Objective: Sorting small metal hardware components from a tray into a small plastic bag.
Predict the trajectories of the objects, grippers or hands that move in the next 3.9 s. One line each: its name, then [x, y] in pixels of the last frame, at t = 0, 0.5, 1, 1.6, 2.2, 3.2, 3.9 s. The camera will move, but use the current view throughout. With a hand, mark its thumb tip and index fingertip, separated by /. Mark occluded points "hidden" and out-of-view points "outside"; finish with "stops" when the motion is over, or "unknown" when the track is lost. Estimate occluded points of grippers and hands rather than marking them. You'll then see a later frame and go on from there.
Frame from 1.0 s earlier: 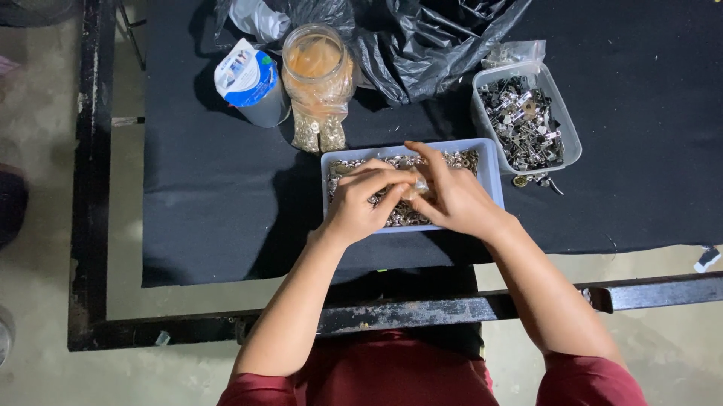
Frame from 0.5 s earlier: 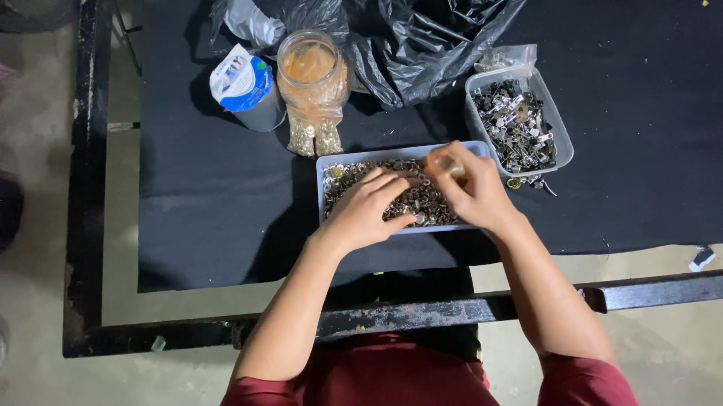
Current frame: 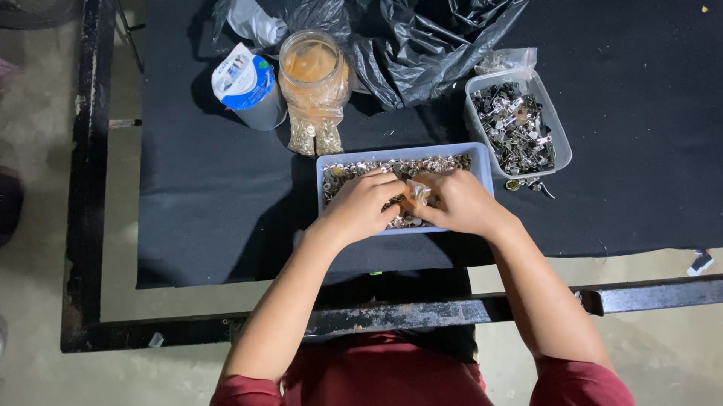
small clear plastic bag: [417, 194] [423, 180] [401, 191] [413, 185] [410, 203] [419, 192] [423, 192]
left hand: [400, 203]/[407, 190] [390, 183]/[402, 177] [379, 182]/[394, 175] [377, 184]/[394, 176] [384, 183]/[399, 177] [391, 194]/[392, 191] [396, 194]/[401, 184]
right hand: [409, 210]/[412, 185] [411, 194]/[411, 173] [396, 197]/[393, 184] [404, 191]/[407, 182] [402, 211]/[399, 191] [405, 201]/[409, 187] [403, 197]/[412, 197]

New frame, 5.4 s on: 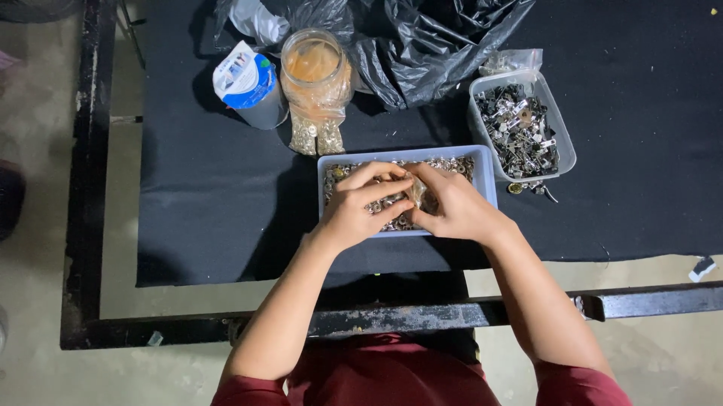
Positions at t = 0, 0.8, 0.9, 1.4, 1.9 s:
small clear plastic bag: [416, 193] [411, 190] [411, 196] [381, 180] [371, 176]
left hand: [411, 202]/[414, 185] [421, 230]/[412, 181] [425, 227]/[414, 192] [390, 192]/[380, 196] [376, 191]/[386, 172]
right hand: [406, 211]/[402, 178] [406, 195]/[418, 205] [409, 197]/[417, 202] [401, 197]/[399, 184] [399, 201]/[401, 203]

